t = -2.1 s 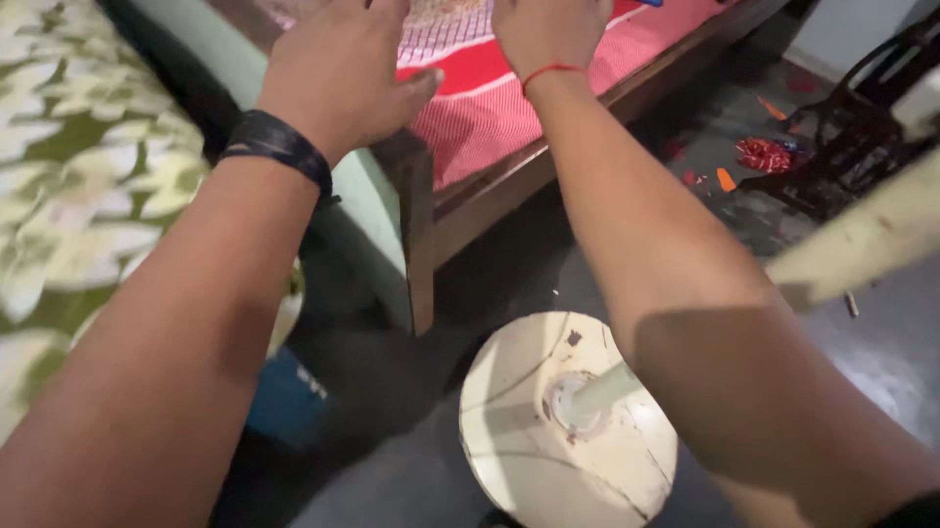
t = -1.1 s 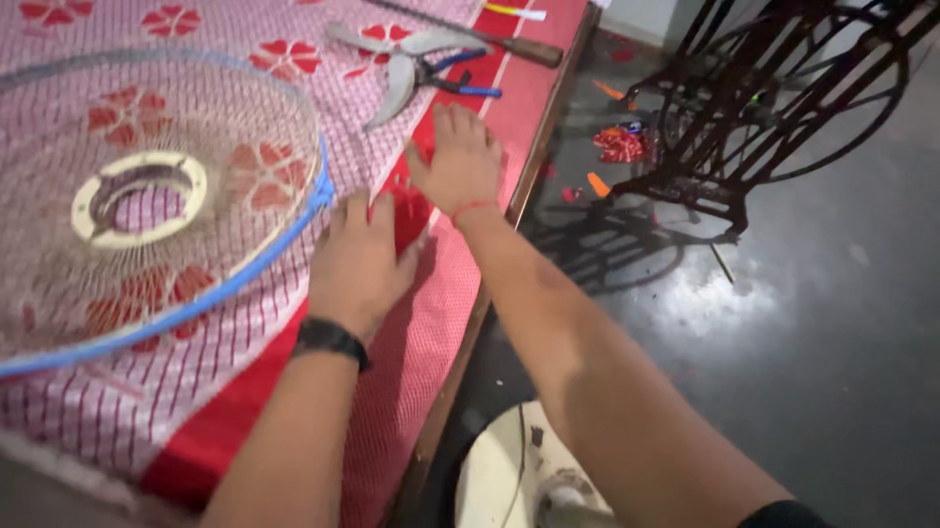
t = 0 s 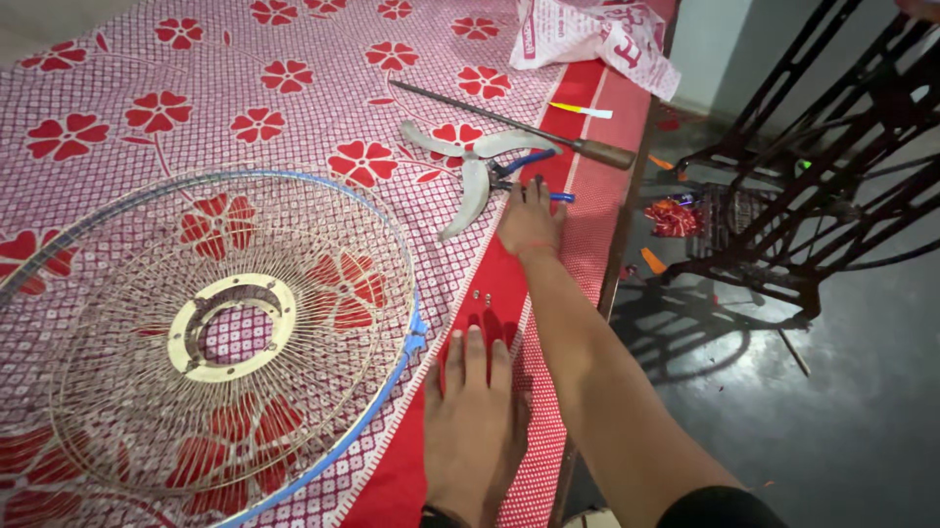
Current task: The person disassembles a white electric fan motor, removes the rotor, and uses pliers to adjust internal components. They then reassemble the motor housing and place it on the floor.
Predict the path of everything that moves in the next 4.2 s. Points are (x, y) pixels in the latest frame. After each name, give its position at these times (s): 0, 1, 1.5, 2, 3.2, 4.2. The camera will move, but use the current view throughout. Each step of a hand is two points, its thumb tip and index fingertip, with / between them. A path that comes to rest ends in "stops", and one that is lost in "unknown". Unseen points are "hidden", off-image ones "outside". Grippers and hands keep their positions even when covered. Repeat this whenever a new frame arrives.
blue-handled pliers: (507, 175) (580, 124) outside hidden hidden hidden
left hand: (523, 392)/(494, 336) (496, 341)/(474, 289) unknown
right hand: (508, 208)/(519, 181) (567, 120)/(576, 131) outside unknown

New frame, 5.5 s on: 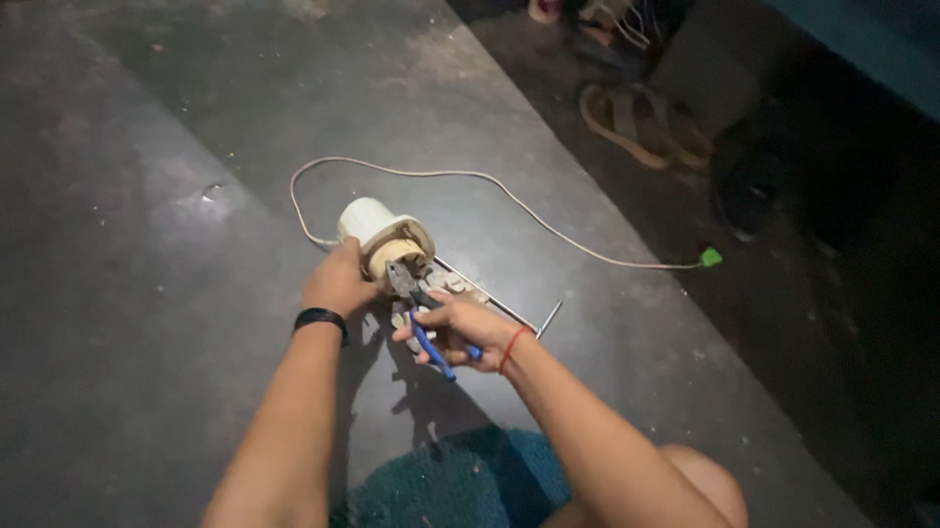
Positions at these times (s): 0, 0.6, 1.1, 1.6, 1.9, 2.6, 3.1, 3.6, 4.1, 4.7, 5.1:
blue-handled pliers: (420, 308) (428, 290) (418, 284) (413, 279) (409, 277) (409, 264) (422, 276) (415, 283) (421, 273) (413, 294) (407, 297)
white fan motor with cord: (382, 243) (364, 249) (370, 248) (375, 241) (370, 240) (372, 244) (375, 243) (373, 244) (365, 247) (348, 256) (337, 263)
left hand: (382, 283)/(356, 253) (394, 270)/(387, 230) (390, 265)/(382, 230) (383, 262)/(379, 226) (382, 263)/(376, 224) (382, 264)/(378, 227) (381, 260)/(379, 223) (378, 261)/(375, 225) (388, 271)/(369, 228) (364, 300)/(366, 245) (368, 299)/(372, 245)
right hand: (414, 316)/(404, 307) (433, 311)/(411, 276) (436, 303)/(398, 306) (437, 303)/(398, 284) (422, 285)/(394, 288) (411, 301)/(421, 266) (419, 293)/(414, 297) (426, 294)/(395, 295) (427, 300)/(404, 269) (430, 316)/(404, 289) (428, 318)/(396, 297)

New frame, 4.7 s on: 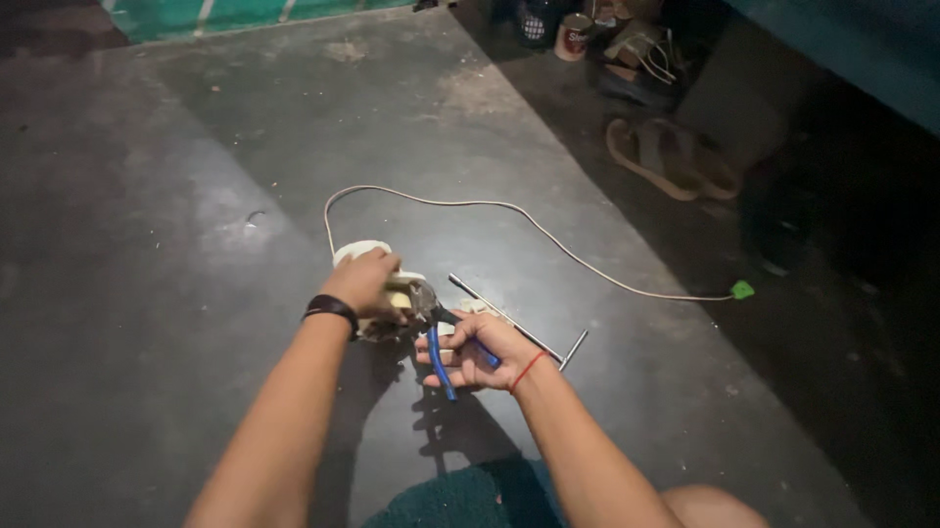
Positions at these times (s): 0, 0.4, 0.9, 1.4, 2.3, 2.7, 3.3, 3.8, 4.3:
blue-handled pliers: (439, 323) (433, 326) (425, 309) (424, 328) (423, 363) (416, 357) (410, 343) (416, 356) (436, 361)
white fan motor with cord: (378, 286) (367, 293) (366, 295) (361, 297) (349, 321) (345, 317) (339, 318) (342, 317) (365, 295)
left hand: (392, 328)/(395, 275) (396, 328)/(400, 275) (396, 327)/(399, 280) (390, 328)/(392, 279) (365, 354)/(377, 298) (370, 347)/(383, 298) (368, 347)/(378, 298) (368, 346)/(381, 297) (383, 319)/(368, 266)
right hand: (455, 344)/(430, 318) (454, 347)/(423, 326) (440, 360)/(426, 325) (447, 344)/(409, 317) (438, 386)/(414, 352) (442, 379)/(405, 352) (431, 388)/(412, 349) (429, 383)/(408, 346) (452, 391)/(439, 345)

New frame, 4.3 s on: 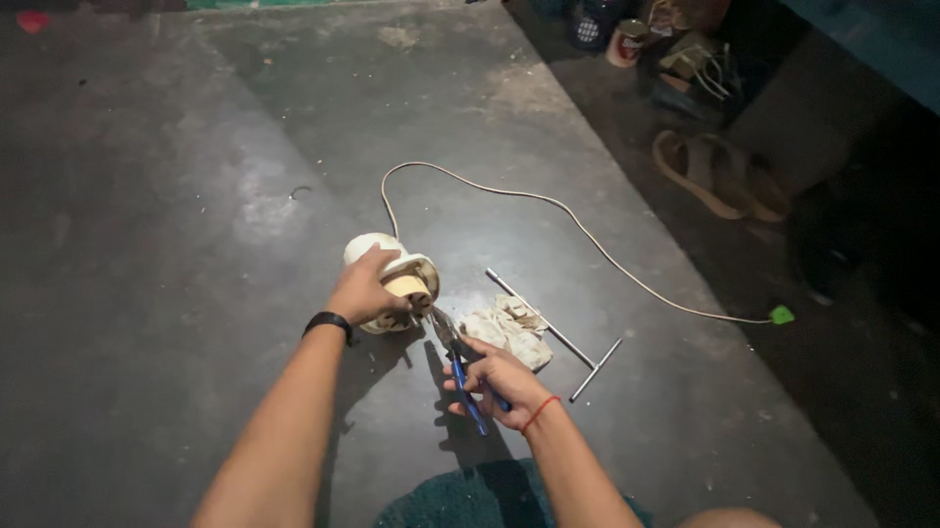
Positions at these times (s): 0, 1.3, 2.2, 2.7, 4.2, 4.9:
blue-handled pliers: (455, 352) (449, 333) (439, 334) (446, 337) (506, 337) (485, 343)
white fan motor with cord: (391, 280) (365, 293) (356, 293) (357, 294) (371, 300) (396, 304)
left hand: (406, 305)/(396, 251) (392, 322)/(418, 277) (384, 325)/(402, 289) (379, 330)/(406, 290) (391, 334)/(410, 293) (432, 326)/(423, 282)
right hand: (469, 383)/(458, 337) (460, 375)/(437, 333) (445, 378)/(424, 331) (451, 378)/(429, 333) (470, 391)/(473, 333) (457, 306)/(448, 303)

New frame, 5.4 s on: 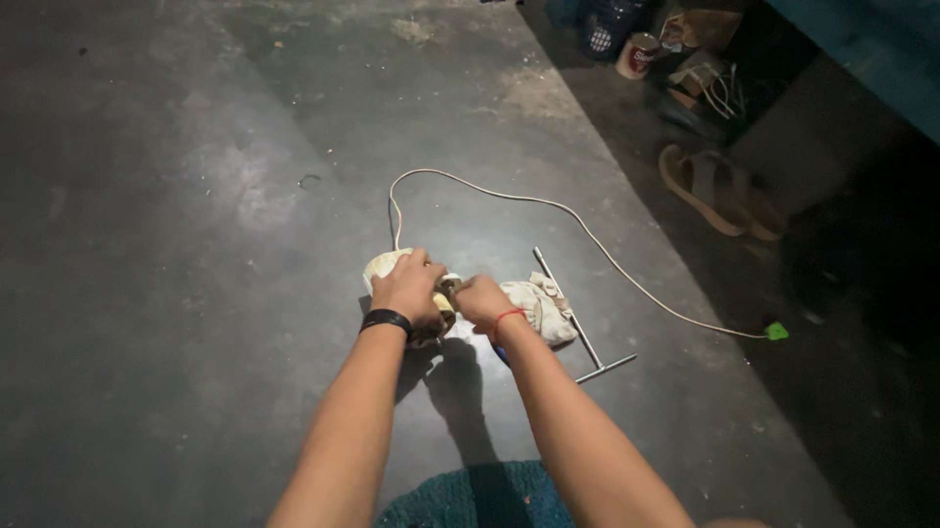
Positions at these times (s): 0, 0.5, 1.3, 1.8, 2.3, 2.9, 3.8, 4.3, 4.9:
left hand: (438, 316)/(444, 279) (440, 312)/(445, 279) (441, 321)/(445, 278) (440, 316)/(443, 278) (435, 324)/(440, 278) (430, 324)/(442, 281) (436, 328)/(439, 279) (419, 320)/(420, 272) (423, 347)/(430, 300)
right hand: (462, 293)/(455, 296) (465, 282)/(460, 291) (466, 296)/(454, 292) (460, 297)/(452, 301) (463, 328)/(465, 327) (524, 402)/(556, 390) (483, 400)/(514, 378) (471, 395)/(506, 370) (452, 408)/(482, 375)

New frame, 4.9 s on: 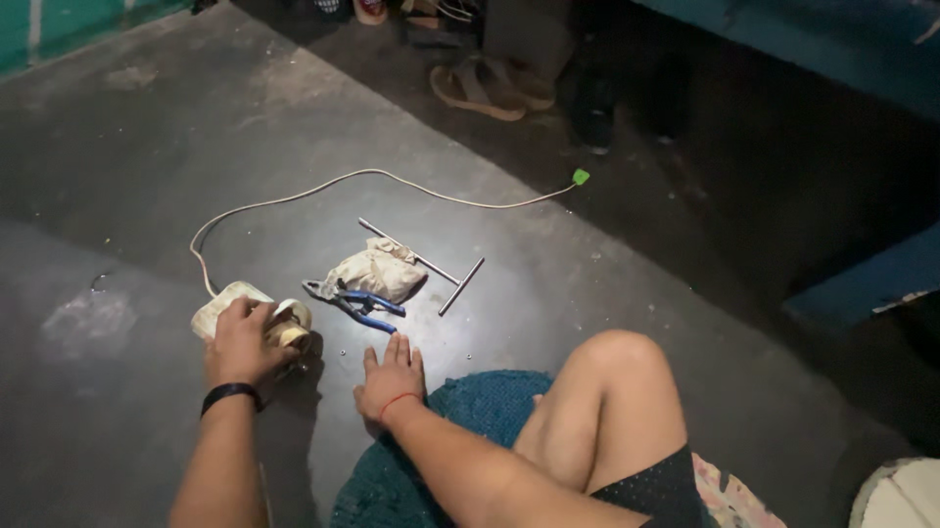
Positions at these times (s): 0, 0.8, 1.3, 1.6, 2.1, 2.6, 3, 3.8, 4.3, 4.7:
right hand: (356, 389)/(372, 346) (356, 374)/(372, 360) (357, 372)/(372, 359) stops

